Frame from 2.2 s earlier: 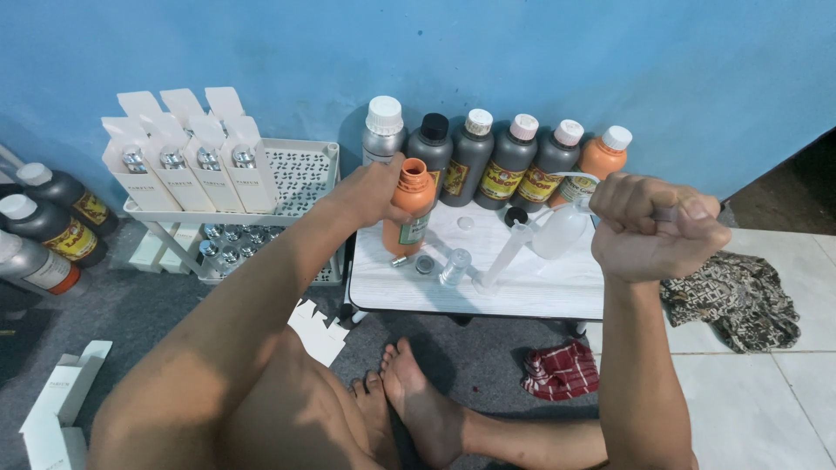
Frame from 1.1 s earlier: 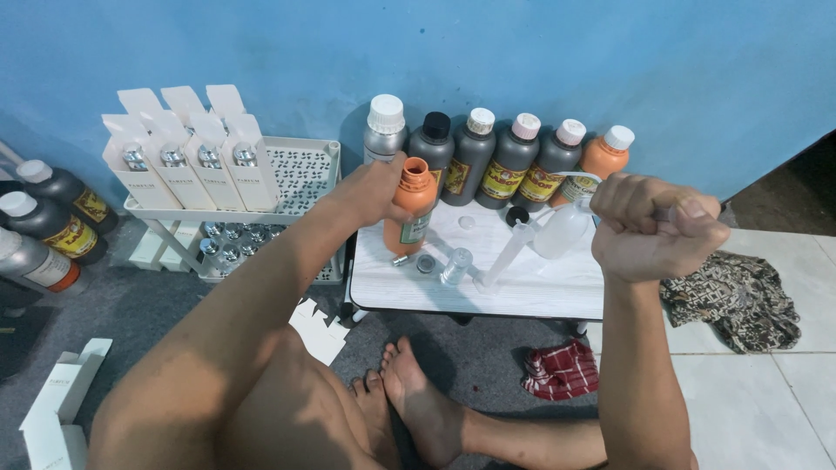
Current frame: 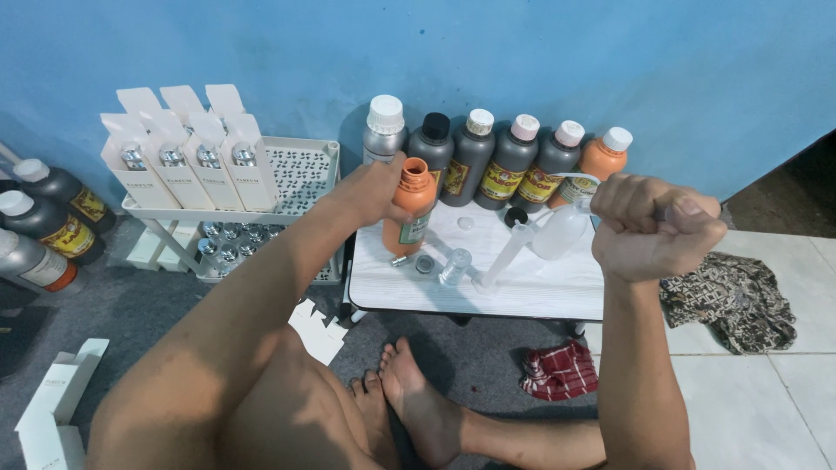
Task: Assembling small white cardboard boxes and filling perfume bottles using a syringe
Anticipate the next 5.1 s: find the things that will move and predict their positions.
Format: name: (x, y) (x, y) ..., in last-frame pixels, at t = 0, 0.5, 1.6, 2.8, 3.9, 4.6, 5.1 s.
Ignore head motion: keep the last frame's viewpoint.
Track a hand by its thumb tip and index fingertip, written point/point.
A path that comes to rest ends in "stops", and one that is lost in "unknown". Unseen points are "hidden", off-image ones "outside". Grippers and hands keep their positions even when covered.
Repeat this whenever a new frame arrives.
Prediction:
right hand: (685, 204)/(664, 241) (683, 203)/(664, 239) (675, 218)/(637, 234) (670, 221)/(634, 238) (669, 214)/(633, 228) (665, 214)/(631, 226) (660, 213)/(630, 226)

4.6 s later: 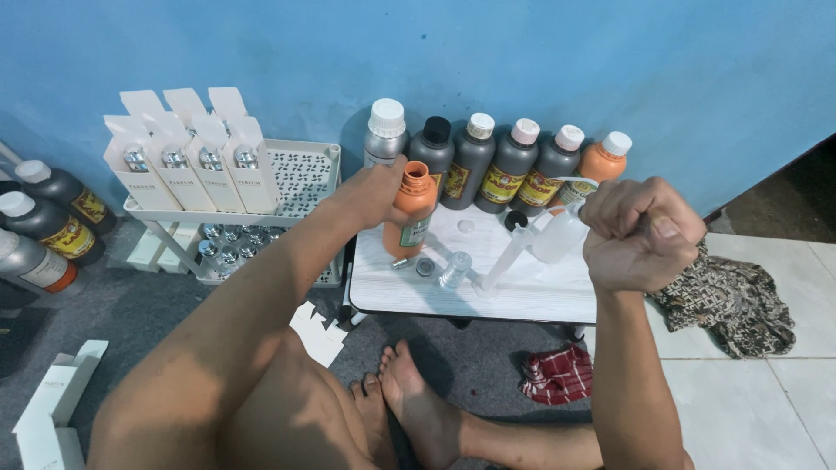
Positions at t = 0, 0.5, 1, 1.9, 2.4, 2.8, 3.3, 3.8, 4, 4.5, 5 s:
right hand: (663, 218)/(630, 230) (658, 217)/(629, 230) (656, 218)/(629, 229) (655, 222)/(638, 233) (658, 220)/(639, 225) (652, 224)/(638, 222) (651, 225)/(637, 223) stops

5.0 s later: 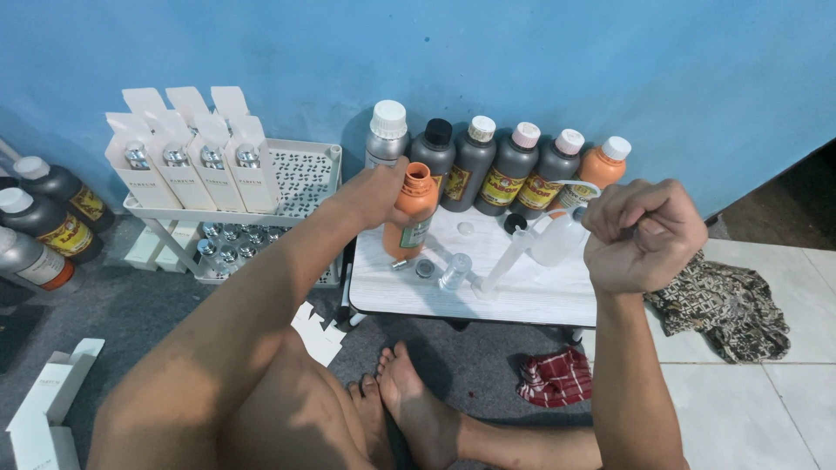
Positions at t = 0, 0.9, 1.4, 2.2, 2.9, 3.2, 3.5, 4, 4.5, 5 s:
open orange bottle with green label: (411, 214) (413, 213) (413, 213) (412, 214) (414, 218) (420, 219) (423, 219) stops
clear plastic syringe with long needle: (635, 227) (630, 228) (627, 228) (629, 227) (516, 171) (454, 163) (448, 163) stops
left hand: (407, 226)/(404, 182) (406, 225)/(404, 181) (406, 226)/(406, 181) (406, 225)/(406, 180) (415, 230)/(412, 171) (418, 233)/(413, 183) (420, 236)/(414, 195) (419, 238)/(413, 200) (418, 237)/(408, 206) (416, 233)/(406, 212)
right hand: (643, 227)/(632, 224) (636, 226)/(629, 223) (636, 220)/(629, 223) (643, 215)/(637, 221) (512, 194)/(511, 175) (446, 173)/(450, 148) (443, 134)/(473, 117) (443, 139)/(442, 131) (449, 139)/(439, 122) (466, 141)/(451, 131)

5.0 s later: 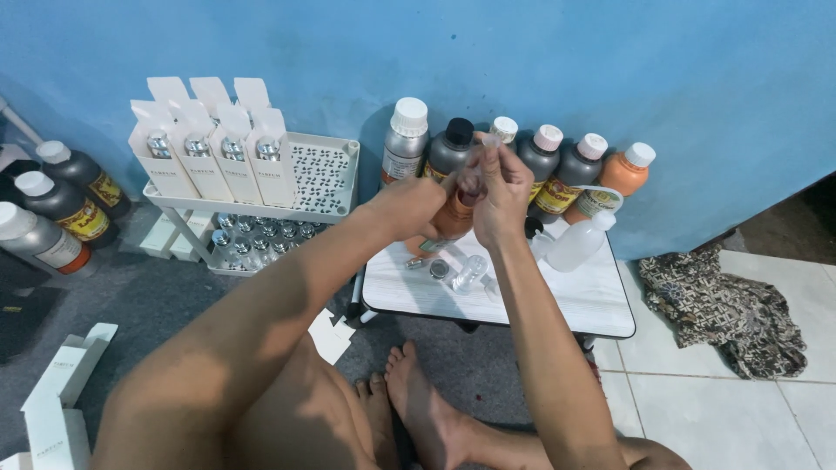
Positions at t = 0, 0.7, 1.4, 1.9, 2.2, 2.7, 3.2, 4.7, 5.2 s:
clear plastic syringe with long needle: (474, 174) (472, 174) (485, 167) (517, 159) (585, 162) (701, 248) (698, 270) (672, 253) (674, 253)
left hand: (433, 236)/(424, 214) (432, 235)/(425, 217) (436, 241)/(430, 217) (439, 238)/(429, 215) (430, 233)/(441, 179) (422, 230)/(429, 184) stops
right hand: (491, 146)/(476, 135) (484, 148)/(461, 145) (500, 137)/(481, 166) (571, 138)/(506, 157) (699, 173)/(579, 187) (810, 289)/(687, 269) (788, 307)/(681, 282) (725, 271)/(662, 268) (725, 274)/(663, 272)

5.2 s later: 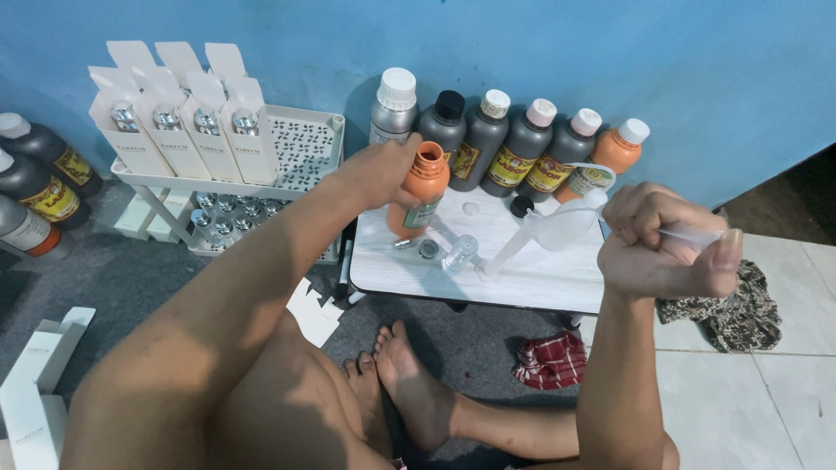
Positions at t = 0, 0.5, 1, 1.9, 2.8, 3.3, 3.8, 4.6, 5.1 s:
right hand: (727, 253)/(659, 251) (729, 255)/(658, 251) (728, 254)/(641, 242) (728, 249)/(650, 245) (721, 244)/(651, 241) (721, 241)/(655, 245) (716, 240)/(652, 245) stops

